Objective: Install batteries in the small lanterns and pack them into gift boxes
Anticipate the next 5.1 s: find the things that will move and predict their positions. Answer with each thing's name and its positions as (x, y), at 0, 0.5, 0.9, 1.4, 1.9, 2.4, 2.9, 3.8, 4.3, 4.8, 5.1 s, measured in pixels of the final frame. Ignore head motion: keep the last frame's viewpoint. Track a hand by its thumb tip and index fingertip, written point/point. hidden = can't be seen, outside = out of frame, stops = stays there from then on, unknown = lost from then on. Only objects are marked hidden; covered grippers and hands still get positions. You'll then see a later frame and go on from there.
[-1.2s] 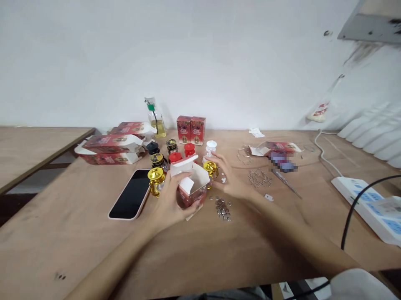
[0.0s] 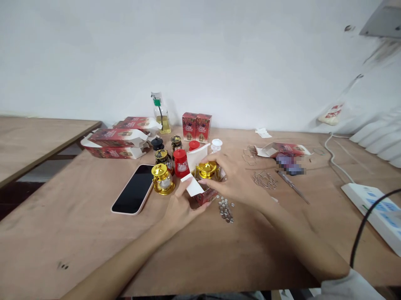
red gift box: (200, 187) (208, 182) (206, 182) (204, 185) (204, 186) (255, 101) (216, 129) (220, 128) stops
gold lantern: (207, 171) (214, 180) hidden hidden hidden hidden hidden hidden hidden hidden hidden
white lantern: (216, 148) (216, 148) (216, 148) (216, 148) (216, 148) (216, 148) (216, 148) (207, 197) (188, 195) (194, 196) (193, 197)
left hand: (206, 204)/(194, 178) (206, 203)/(203, 178) (204, 203)/(202, 176) (206, 201)/(189, 171) (206, 202)/(202, 176) (208, 209)/(208, 188) (207, 209)/(208, 190) (212, 208)/(206, 180) (200, 197)/(195, 185) (196, 195)/(198, 186) (197, 195)/(196, 185)
right hand: (204, 178)/(205, 165) (224, 162)/(218, 154) (200, 180)/(215, 132) (207, 186)/(194, 174) (210, 196)/(195, 185) (246, 119)/(279, 74) (217, 125)/(222, 114) (217, 185)/(214, 189) (214, 215)/(211, 195) (206, 214)/(200, 194) (249, 158)/(241, 145)

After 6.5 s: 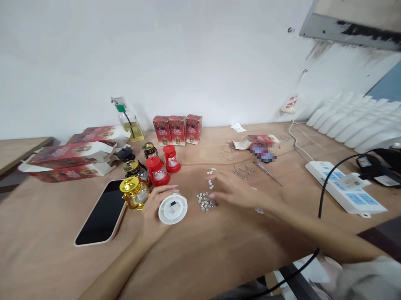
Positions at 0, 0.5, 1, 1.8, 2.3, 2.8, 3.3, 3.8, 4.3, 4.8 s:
white lantern: (173, 208) (176, 210) (179, 209) (186, 202) (189, 200) (187, 201) (180, 198) (181, 198) (184, 200) (184, 200)
silver button battery: hidden (207, 194) (204, 191) (193, 203) (192, 198) (188, 201) (181, 198) (181, 198) (185, 199) (185, 199)
silver button battery: hidden hidden hidden hidden hidden hidden hidden (201, 200) (201, 191) (199, 190)
left hand: (179, 204)/(178, 194) (182, 205)/(182, 194) (182, 206)/(183, 195) (191, 200)/(186, 190) (191, 200)/(189, 188) (191, 200)/(184, 191) (186, 198)/(176, 188) (186, 198)/(176, 188) (188, 199)/(180, 190) (188, 199)/(181, 190)
right hand: (212, 189)/(207, 176) (206, 194)/(208, 192) (206, 189)/(207, 192) (195, 201)/(196, 203) (197, 196)/(195, 201) (202, 194)/(199, 192) (201, 207)/(204, 200) (202, 201)/(205, 201) (200, 190)/(202, 191) (202, 190)/(200, 186)

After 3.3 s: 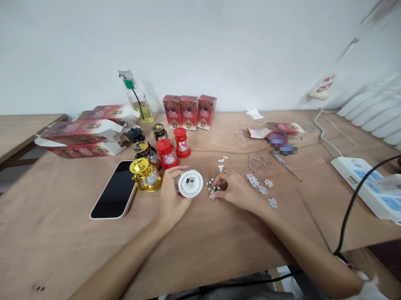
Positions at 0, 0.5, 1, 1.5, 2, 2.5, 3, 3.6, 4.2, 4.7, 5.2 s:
white lantern: (189, 183) (190, 183) (193, 185) (193, 185) (197, 189) (202, 191) (189, 182) (193, 186) (197, 188) (197, 188) (201, 193)
silver button battery: hidden (211, 188) (212, 179) (210, 177) (207, 186) (205, 190) (190, 181) (196, 185) (199, 187) (199, 187) hidden
silver button battery: hidden hidden hidden hidden hidden hidden (213, 185) (210, 180) (215, 174) (211, 182) (206, 190)
left hand: (195, 184)/(186, 173) (196, 184)/(187, 173) (198, 185)/(190, 175) (198, 186)/(192, 175) (203, 189)/(196, 178) (206, 191)/(199, 180) (195, 182)/(185, 173) (200, 186)/(190, 176) (202, 188)/(195, 178) (203, 189)/(195, 178) (207, 191)/(201, 182)
right hand: (211, 194)/(214, 187) (212, 189)/(215, 188) (212, 178)/(213, 178) (214, 178)/(212, 173) (208, 187)/(207, 189) (211, 182)/(214, 186) (213, 185)/(216, 184) (211, 182)/(216, 180) (218, 174)/(215, 169) (213, 184)/(208, 185) (208, 188)/(207, 189)

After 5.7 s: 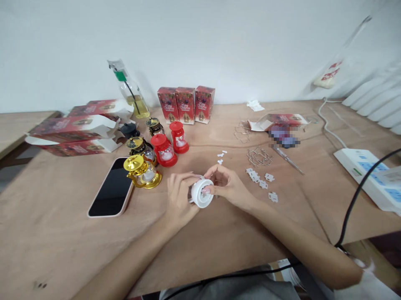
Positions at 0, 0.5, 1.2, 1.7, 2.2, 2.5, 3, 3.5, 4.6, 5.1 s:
white lantern: (201, 193) (196, 190) (197, 191) (196, 190) (193, 188) (190, 187) (193, 189) stops
white plastic battery cover: hidden hidden (240, 164) (206, 185) (196, 188) (192, 188) (198, 198) (197, 192) stops
left hand: (204, 189)/(202, 182) (203, 188)/(198, 178) (203, 189)/(197, 178) (202, 190)/(196, 179) (198, 187)/(193, 177) (196, 185)/(190, 175) (200, 189)/(194, 178) (205, 191)/(197, 178) (204, 189)/(196, 177) (202, 188)/(195, 176)
right hand: (202, 193)/(207, 180) (239, 172)/(246, 163) (235, 165)/(241, 163) (208, 186)/(206, 179) (210, 194)/(193, 192) (210, 195)/(188, 192) (205, 203)/(195, 204) (203, 198)/(199, 195) (203, 193)/(202, 187) (204, 194)/(200, 187)

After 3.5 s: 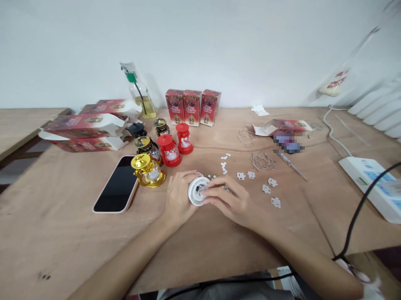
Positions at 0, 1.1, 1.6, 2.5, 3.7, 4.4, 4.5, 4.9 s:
left hand: (208, 192)/(201, 179) (208, 191)/(201, 178) (206, 189)/(199, 177) (202, 187)/(200, 178) (205, 190)/(202, 179) (206, 191)/(201, 179) stops
right hand: (207, 199)/(203, 196) (207, 194)/(206, 188) (208, 195)/(204, 188) (214, 190)/(206, 189) (207, 199)/(207, 205) (206, 197)/(202, 191) (207, 196)/(204, 193) (205, 196)/(207, 191)

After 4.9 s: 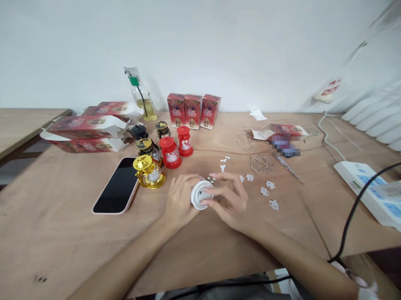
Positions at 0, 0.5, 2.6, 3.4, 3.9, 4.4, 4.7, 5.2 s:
white lantern: (201, 194) (203, 197) (203, 178) (204, 190) (202, 188) (193, 171) (190, 171) (186, 171)
white plastic battery cover: (204, 195) (205, 199) hidden hidden hidden (197, 168) (193, 168) (187, 168)
right hand: (205, 197)/(208, 192) (198, 212)/(208, 194) (224, 187)/(228, 176) (220, 206)/(234, 186) (220, 202)/(234, 185) (234, 156)/(240, 151) (229, 156)/(234, 157) (221, 160)/(226, 159)

